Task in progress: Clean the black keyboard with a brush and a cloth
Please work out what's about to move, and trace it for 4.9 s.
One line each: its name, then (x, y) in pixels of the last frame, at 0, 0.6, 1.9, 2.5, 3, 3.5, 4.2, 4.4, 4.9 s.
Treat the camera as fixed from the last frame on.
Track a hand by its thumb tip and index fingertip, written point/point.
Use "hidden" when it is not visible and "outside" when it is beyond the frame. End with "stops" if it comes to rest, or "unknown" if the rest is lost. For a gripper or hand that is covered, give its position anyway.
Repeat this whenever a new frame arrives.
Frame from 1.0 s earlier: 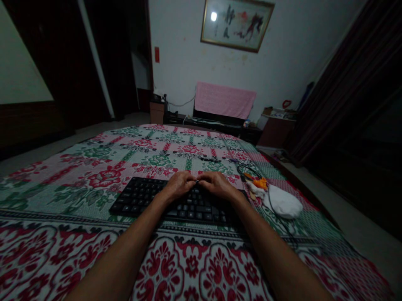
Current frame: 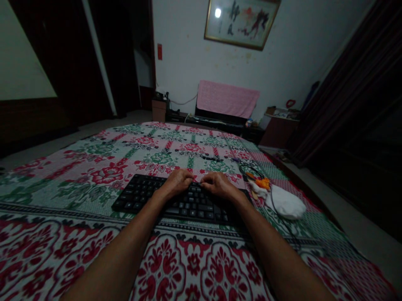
black keycap: (204, 157) (204, 157) (204, 157) (203, 157) (205, 169) (206, 170) (207, 182) (204, 183) (204, 183)
left hand: (190, 179)/(195, 180) (191, 180)/(195, 181) (192, 176)/(192, 179) (186, 176)/(186, 181) (186, 176)/(186, 181) (186, 176)/(186, 181) (186, 176)/(185, 182) (186, 176)/(185, 183) (198, 182)/(199, 184)
right hand: (204, 185)/(203, 188) (203, 185)/(202, 188) (203, 177)/(203, 180) (205, 159)/(203, 158) (209, 170)/(207, 172) (210, 171)/(206, 171) (211, 183)/(205, 181) (209, 186)/(203, 185) (208, 187)/(202, 186)

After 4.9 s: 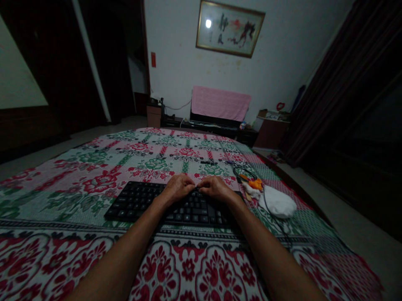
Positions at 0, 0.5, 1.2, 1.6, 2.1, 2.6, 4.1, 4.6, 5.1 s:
black keycap: (202, 162) (202, 162) (202, 162) (202, 162) (202, 160) (204, 183) (203, 189) stops
left hand: (192, 186)/(193, 188) (196, 187)/(195, 191) (195, 183)/(193, 189) (187, 181)/(183, 189) (186, 182)/(184, 189) (191, 185)/(192, 190) (195, 189)/(198, 188) stops
right hand: (203, 190)/(197, 190) (201, 189)/(198, 190) (202, 184)/(202, 190) (205, 168)/(203, 165) (204, 163)/(203, 162) (206, 186)/(204, 186) (207, 191)/(206, 195) (206, 190)/(203, 192) (206, 190)/(203, 192)

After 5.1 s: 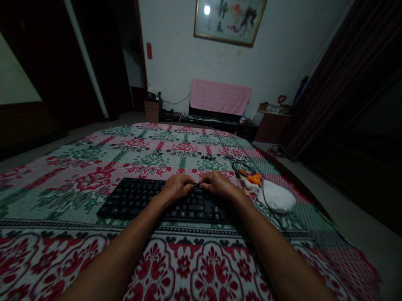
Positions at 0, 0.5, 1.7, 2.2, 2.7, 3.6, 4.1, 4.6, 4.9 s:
black keycap: (203, 157) (203, 157) (203, 157) (202, 156) (201, 175) (195, 180) (198, 183) stops
right hand: (203, 186)/(200, 188) (205, 180)/(204, 186) (205, 163)/(203, 158) (204, 158)/(203, 159) (205, 178)/(200, 175) (199, 181)/(195, 180) (202, 184)/(200, 185) stops

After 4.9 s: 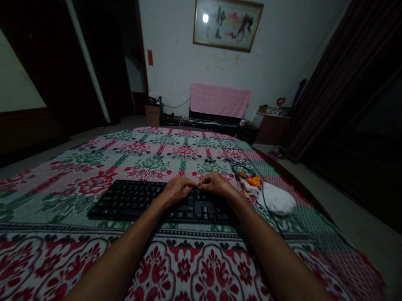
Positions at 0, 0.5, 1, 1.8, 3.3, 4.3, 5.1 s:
black keycap: (207, 160) (207, 160) (207, 160) (208, 160) (203, 186) stops
right hand: (202, 187)/(200, 189) (200, 186)/(200, 188) (203, 181)/(202, 186) (207, 161)/(206, 160) (207, 187)/(204, 191) stops

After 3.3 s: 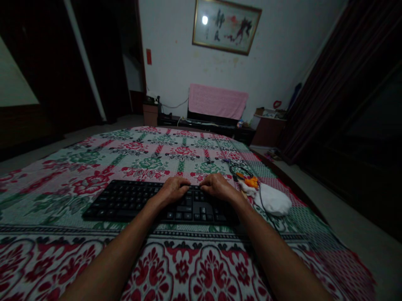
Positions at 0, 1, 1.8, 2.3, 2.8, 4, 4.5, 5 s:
black keycap: (210, 161) (210, 161) (210, 161) (210, 161) (210, 162) (207, 187) stops
left hand: (187, 187)/(191, 187) (193, 190)/(199, 189) (194, 192)/(202, 188) (192, 187)/(198, 185) (190, 186)/(194, 190) (190, 188)/(195, 189) (199, 192)/(206, 189) (199, 193)/(205, 189)
right hand: (205, 188)/(202, 192) (205, 188)/(201, 190) (205, 187)/(201, 189) (206, 182)/(205, 188) (212, 166)/(209, 161) (209, 190)/(206, 191) stops

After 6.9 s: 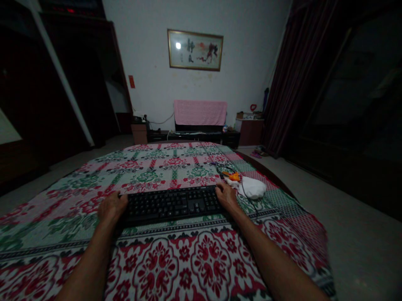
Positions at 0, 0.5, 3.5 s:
black keyboard: (168, 205) (169, 199) (152, 206)
left hand: (124, 195)/(119, 194) (126, 193)/(123, 189) (163, 187)/(165, 184)
right hand: (218, 187)/(214, 185) (215, 187)/(212, 182) (232, 157)/(231, 160)

